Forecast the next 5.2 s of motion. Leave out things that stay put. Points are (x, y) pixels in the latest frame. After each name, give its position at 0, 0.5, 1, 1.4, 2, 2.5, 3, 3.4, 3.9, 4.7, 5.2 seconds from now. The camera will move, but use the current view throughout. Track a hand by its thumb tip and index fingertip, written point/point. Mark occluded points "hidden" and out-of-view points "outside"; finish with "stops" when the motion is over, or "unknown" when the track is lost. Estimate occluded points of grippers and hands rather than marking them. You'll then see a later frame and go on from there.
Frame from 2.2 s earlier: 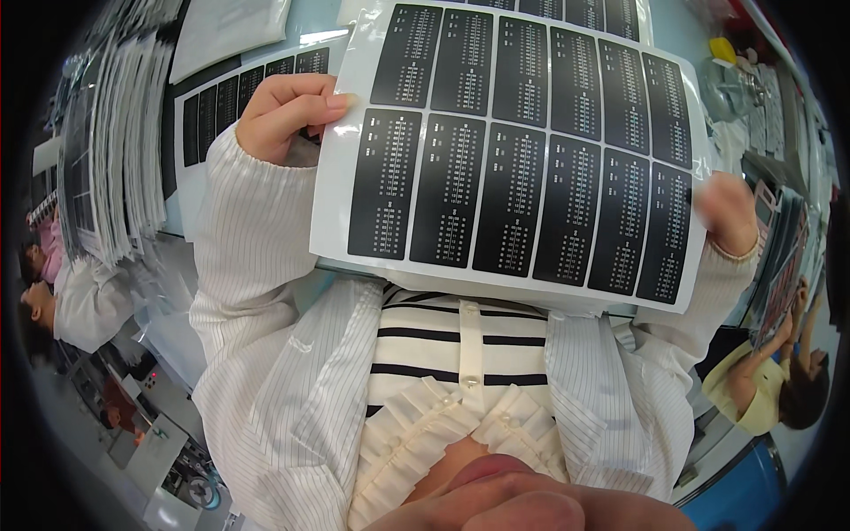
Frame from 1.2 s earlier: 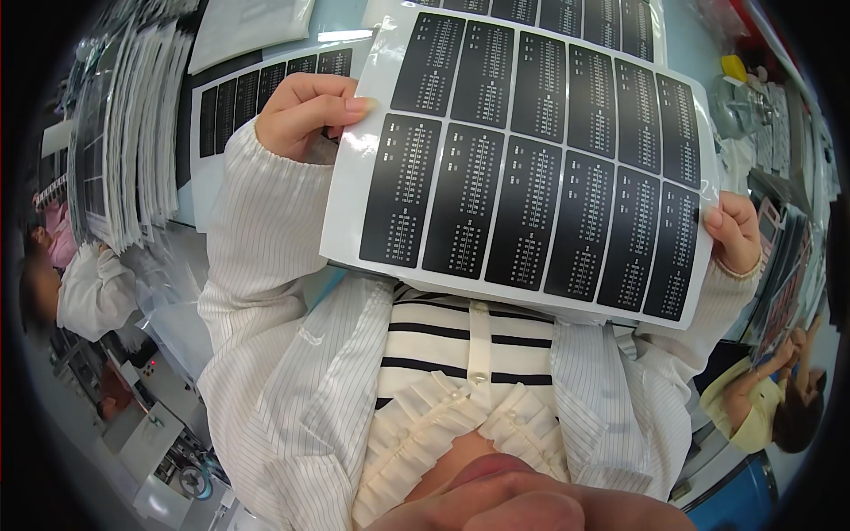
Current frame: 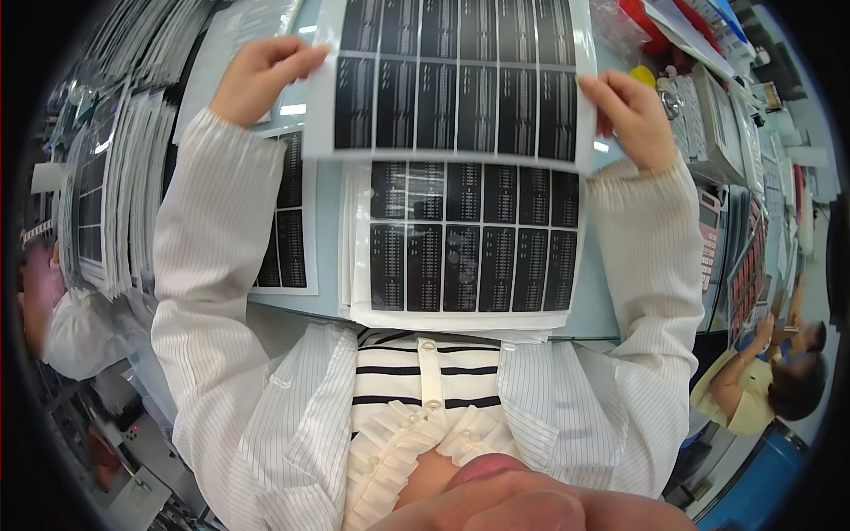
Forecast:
white sheet of black labels: (458, 64) (444, 35) (449, 63) (463, 93) stops
clear plastic film: (471, 228) (471, 228) (471, 228) (471, 228) (471, 228) (471, 228) (461, 220) (468, 225) (542, 271) (732, 269) (323, 188)
left hand: (318, 60)/(307, 75) (329, 35)/(323, 42) (372, 163)/(367, 125) (382, 198)/(376, 126) (387, 200)/(373, 121) (369, 172)/(364, 107) (380, 135)/(373, 142) (376, 132)/(369, 133) (371, 121)/(366, 128) (368, 115)/(349, 107) (361, 378)/(346, 322)
right hand: (581, 88)/(584, 108) (557, 48)/(563, 66) (556, 56)/(582, 66) (417, 154)/(399, 127) (412, 154)/(388, 125) (379, 145)/(371, 128) (394, 152)/(399, 149) (525, 271)/(533, 276) (615, 335)/(621, 340) (748, 365)/(745, 367) (373, 416)/(370, 346)

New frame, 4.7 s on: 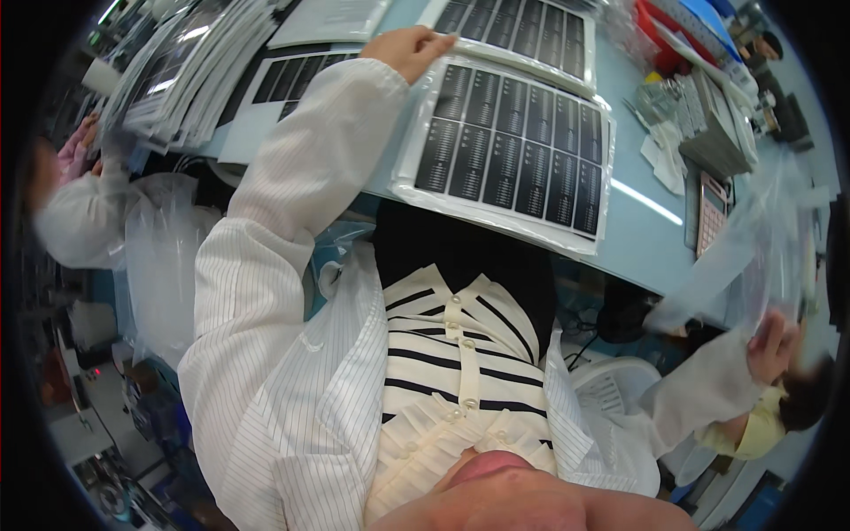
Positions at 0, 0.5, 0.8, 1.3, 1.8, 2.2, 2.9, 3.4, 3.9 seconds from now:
clear plastic film: (744, 252) (418, 71) (115, 224) (180, 282) hidden hidden hidden hidden hidden
black printed label: (437, 155) (437, 155) (437, 155) (437, 155) (437, 155) (437, 155) (435, 155) (486, 181) (453, 180)
left hand: (456, 49)/(437, 50) (419, 193)/(417, 148) (142, 241)/(117, 260) (139, 305)/(130, 320) (337, 172)/(335, 158) (413, 203)/(417, 171) (422, 185)/(417, 165) (464, 242)/(468, 213) (437, 239)/(430, 213)
right hand: (774, 325)/(771, 329) (478, 103)/(494, 46) (458, 171)/(485, 29) (559, 132)/(563, 81) (488, 210)/(484, 162) (480, 215)/(479, 173) (479, 218)/(482, 184) (515, 174)/(521, 155) (514, 178)/(517, 161)

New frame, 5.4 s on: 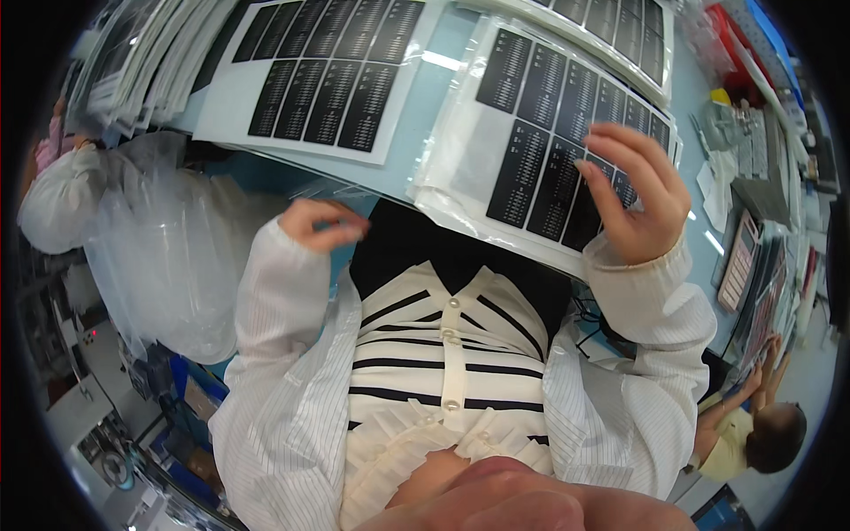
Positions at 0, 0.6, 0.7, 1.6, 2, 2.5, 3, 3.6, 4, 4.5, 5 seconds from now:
white sheet of black labels: (564, 143) (573, 176) (572, 175) (563, 187) (563, 187) (563, 187) (563, 187) (563, 187) (563, 187) (564, 172) (545, 167)
black printed label: (503, 70) (503, 70) (503, 70) (520, 68) (530, 38) (525, 53) (522, 57) (522, 54) (527, 21) stops
left hand: (347, 239)/(355, 227) (451, 199)/(481, 171) (452, 201)/(481, 172) (453, 205)/(477, 184) (454, 204)/(476, 182) (454, 202)/(475, 184) (455, 201)/(475, 183) (453, 199)/(475, 180) (447, 176)/(452, 120) (454, 169)/(456, 114) (440, 164)/(432, 87)
right hand: (594, 169)/(598, 141) (627, 196)/(639, 152) (627, 188)/(638, 145) (529, 152)/(531, 132) (536, 122)/(544, 100) (527, 140)/(532, 119) (522, 142)/(529, 123) (531, 139)/(532, 117) (686, 206)/(690, 187) (657, 231)/(664, 206) (644, 231)/(669, 192)

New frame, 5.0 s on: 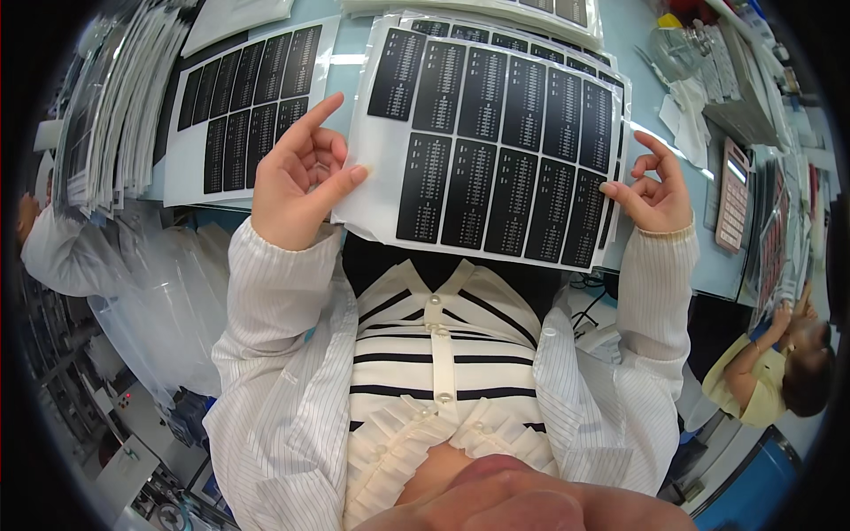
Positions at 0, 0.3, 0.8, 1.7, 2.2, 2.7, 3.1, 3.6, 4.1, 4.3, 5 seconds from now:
white sheet of black labels: (486, 146) (492, 157) (518, 173) (520, 122) (518, 124) (517, 122) (513, 122) (514, 119) (508, 121) stops
left hand: (365, 177)/(342, 105) (375, 193)/(378, 127) (409, 130)/(399, 149) (343, 79)/(329, 110) (341, 81)/(327, 109) (338, 77)/(326, 107) (333, 73)/(324, 105) (336, 73)/(328, 105) (328, 74)/(322, 104) (326, 73)/(322, 102) (324, 80)/(317, 105)
right hand: (612, 187)/(632, 138) (619, 187)/(628, 143) (633, 172)/(633, 171) (696, 161)/(685, 175) (699, 162)/(686, 174) stops

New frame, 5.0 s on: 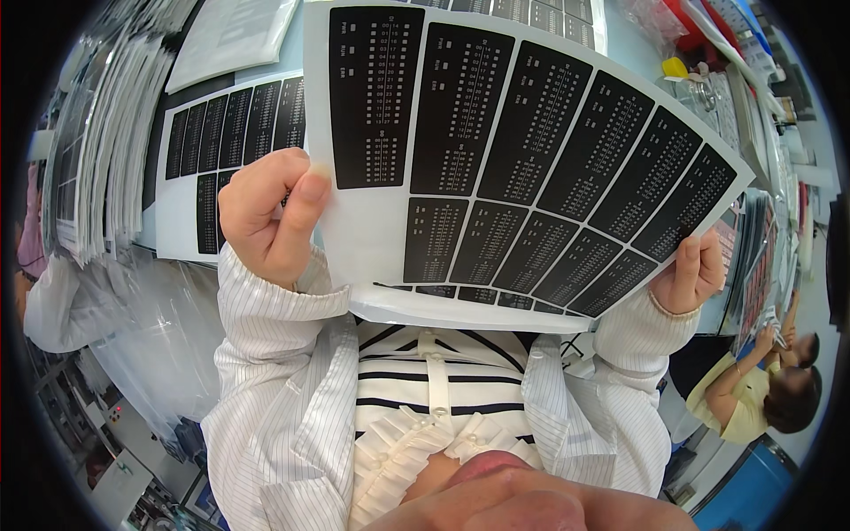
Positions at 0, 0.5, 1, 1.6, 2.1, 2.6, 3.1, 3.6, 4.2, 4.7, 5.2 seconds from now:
white sheet of black labels: (505, 204) (503, 206) (499, 205) (497, 204) (493, 205) (492, 207) (489, 207) (488, 206) (514, 211) stops
left hand: (321, 172)/(314, 191) (320, 170)/(312, 193) (313, 170)/(308, 193) (306, 171)/(304, 191) (303, 174)/(302, 194) (291, 172)/(293, 190) (283, 176)/(293, 187) (279, 177)/(290, 188) (267, 180)/(287, 189) (267, 173)/(289, 186) (269, 174)/(287, 174)
right hand: (693, 242)/(674, 242) (692, 243)/(674, 245) (687, 244)/(670, 244) (683, 243)/(666, 242) (675, 241)/(661, 244) (669, 239)/(657, 247) (668, 240)/(656, 249) (664, 238)/(654, 246) (658, 233)/(651, 246) stops

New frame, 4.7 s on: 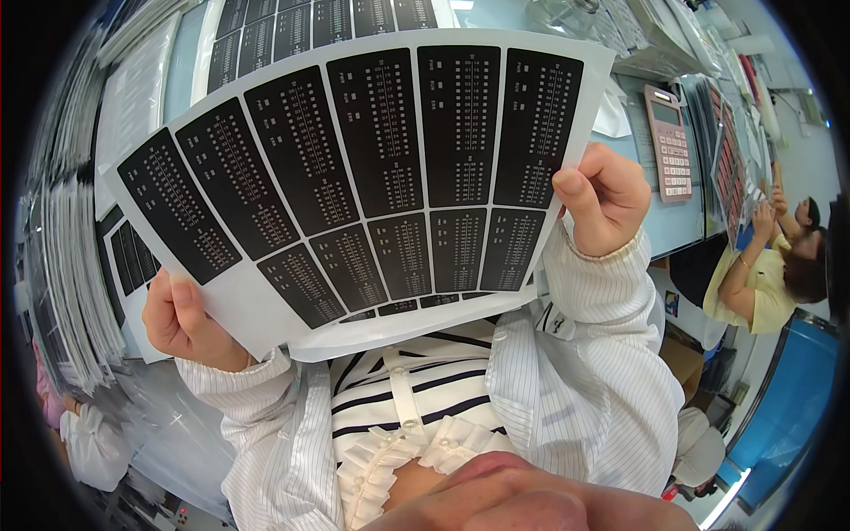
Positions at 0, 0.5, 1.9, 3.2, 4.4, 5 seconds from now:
white sheet of black labels: (372, 220) (372, 217) (347, 218) (370, 215) (374, 201) (372, 205)
left hand: (175, 276)/(200, 275) (178, 274)/(196, 264) (188, 260)/(196, 260) (248, 264)/(229, 290) (228, 237)/(225, 273) (365, 337)/(332, 305)
right hand: (556, 173)/(565, 188) (557, 168)/(562, 187) (565, 154)/(570, 178) (523, 182)/(534, 197) (535, 152)/(536, 180) (504, 178)/(479, 153)

